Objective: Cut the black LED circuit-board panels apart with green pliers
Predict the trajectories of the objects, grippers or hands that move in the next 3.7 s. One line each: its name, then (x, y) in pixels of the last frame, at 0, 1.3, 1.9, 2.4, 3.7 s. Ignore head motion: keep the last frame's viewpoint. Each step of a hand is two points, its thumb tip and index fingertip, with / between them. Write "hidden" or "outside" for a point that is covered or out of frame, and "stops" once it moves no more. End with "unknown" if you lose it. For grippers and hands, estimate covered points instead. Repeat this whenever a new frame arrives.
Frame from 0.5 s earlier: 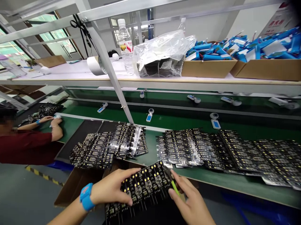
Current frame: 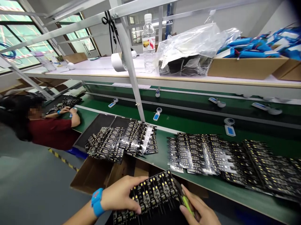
green-handled pliers: (184, 199) (190, 193) (191, 206) (192, 210) outside
black LED circuit-board panel: (148, 198) (144, 177) (142, 185) (141, 185) hidden
left hand: (143, 217)/(154, 179) (152, 179)/(161, 203) (156, 185)/(163, 211) (154, 183)/(164, 205) (177, 150)/(175, 148)
right hand: (182, 205)/(180, 186) (187, 201)/(189, 179) (187, 212)/(185, 188) (191, 214)/(191, 193) outside

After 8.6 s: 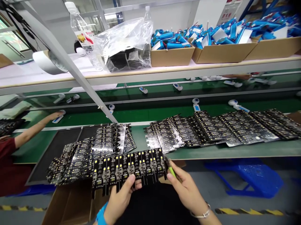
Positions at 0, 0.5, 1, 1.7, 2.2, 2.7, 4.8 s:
green-handled pliers: (171, 170) (170, 170) (169, 173) (170, 175) (168, 178) (167, 179) (188, 181)
black LED circuit-board panel: (129, 169) (129, 172) (128, 170) (127, 168) (125, 167) (120, 167) hidden
right hand: (167, 173)/(165, 159) (167, 174)/(166, 158) (168, 177)/(168, 163) (169, 179)/(167, 163) (165, 183)/(162, 169) (167, 184)/(166, 168) (187, 183)/(186, 176)

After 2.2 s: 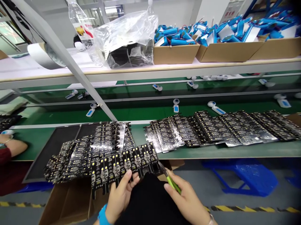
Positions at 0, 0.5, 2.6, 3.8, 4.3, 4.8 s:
green-handled pliers: (168, 178) (168, 179) (188, 181) (164, 189) (156, 182) (162, 186)
black LED circuit-board panel: hidden hidden (142, 139) (124, 203) (122, 197) (121, 197)
left hand: (132, 173)/(130, 170) (128, 171)/(125, 170) (141, 139)/(141, 138) (115, 198)/(119, 183) (116, 194)/(118, 188) (115, 193)/(119, 186)
right hand: (165, 183)/(162, 169) (167, 184)/(166, 168) (187, 183)/(186, 176) (167, 194)/(160, 175) (168, 190)/(157, 175) (163, 196)/(156, 182)

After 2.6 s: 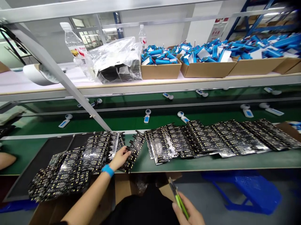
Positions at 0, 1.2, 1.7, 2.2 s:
green-handled pliers: (178, 198) (150, 208) (144, 200) (149, 205)
black LED circuit-board panel: (134, 151) outside (105, 218) (103, 218)
left hand: (132, 150)/(132, 150) (97, 220)/(105, 201) (98, 214)/(103, 206) (96, 214)/(103, 205)
right hand: (176, 201)/(177, 192) (153, 214)/(148, 192) (155, 209)/(145, 191) (149, 217)/(143, 199)

